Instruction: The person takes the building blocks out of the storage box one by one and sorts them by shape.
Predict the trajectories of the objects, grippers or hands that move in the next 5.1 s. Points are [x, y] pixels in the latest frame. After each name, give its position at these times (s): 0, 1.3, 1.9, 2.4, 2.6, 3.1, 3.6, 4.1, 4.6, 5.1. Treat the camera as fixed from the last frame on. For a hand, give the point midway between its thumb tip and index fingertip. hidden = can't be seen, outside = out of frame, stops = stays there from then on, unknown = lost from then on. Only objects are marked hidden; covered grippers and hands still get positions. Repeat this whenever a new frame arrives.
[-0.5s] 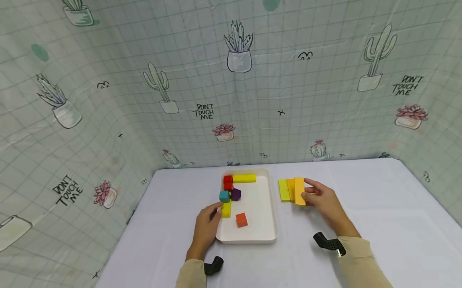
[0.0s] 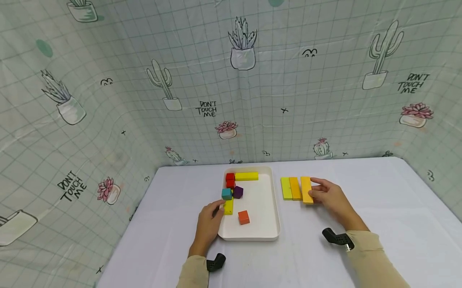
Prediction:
right hand: [309, 183] [307, 183] [306, 184] [307, 184] [308, 184] [308, 186] [302, 178] [270, 182] [253, 187] [240, 192]

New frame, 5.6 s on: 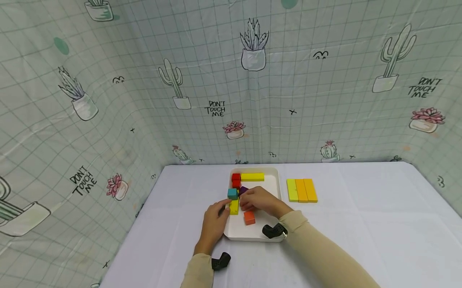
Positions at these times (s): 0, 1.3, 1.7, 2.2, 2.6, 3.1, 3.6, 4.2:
yellow rectangular block: [235, 204] [234, 204] [233, 204] [232, 204] [233, 205] [239, 202] [247, 199] [249, 198]
right hand: [242, 198] [241, 196] [239, 197] [238, 197] [238, 197] [243, 196] [251, 192] [253, 190]

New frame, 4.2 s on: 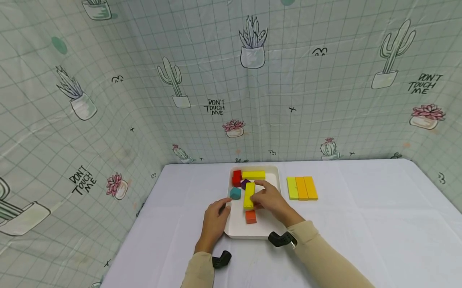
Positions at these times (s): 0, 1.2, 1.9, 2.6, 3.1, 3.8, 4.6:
yellow rectangular block: [249, 196] [271, 193] [288, 192] [306, 189] [311, 188] [320, 185] [322, 188]
right hand: [254, 188] [276, 186] [293, 184] [310, 181] [316, 182] [324, 180] [326, 183]

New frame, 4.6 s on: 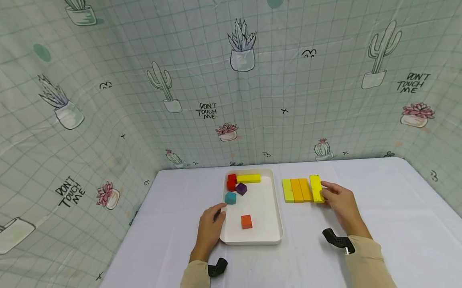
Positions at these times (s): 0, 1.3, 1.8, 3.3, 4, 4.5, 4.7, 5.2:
right hand: [321, 185] [318, 185] [319, 187] [296, 177] [269, 175] [261, 175] [259, 175] [254, 174]

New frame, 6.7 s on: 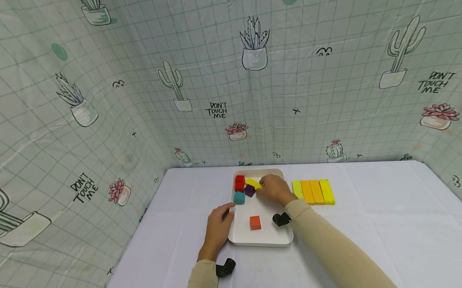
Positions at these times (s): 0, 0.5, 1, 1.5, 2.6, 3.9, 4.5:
yellow rectangular block: [256, 185] [257, 185] [258, 185] [260, 178] [284, 187] [302, 194] [316, 192]
right hand: [261, 186] [261, 187] [260, 185] [263, 177] [289, 179] [306, 186] [319, 184]

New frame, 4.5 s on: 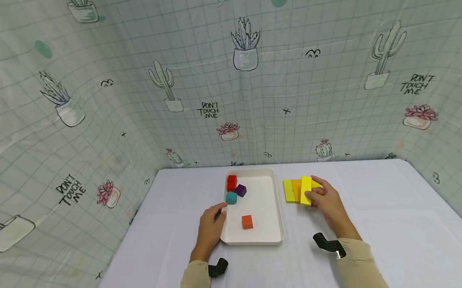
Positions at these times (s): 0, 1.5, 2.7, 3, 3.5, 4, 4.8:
yellow rectangular block: [306, 190] [332, 190] [328, 190] [327, 190] [328, 190] [326, 185] [326, 185]
right hand: [309, 183] [333, 184] [330, 187] [331, 187] [333, 187] [336, 185] [315, 183]

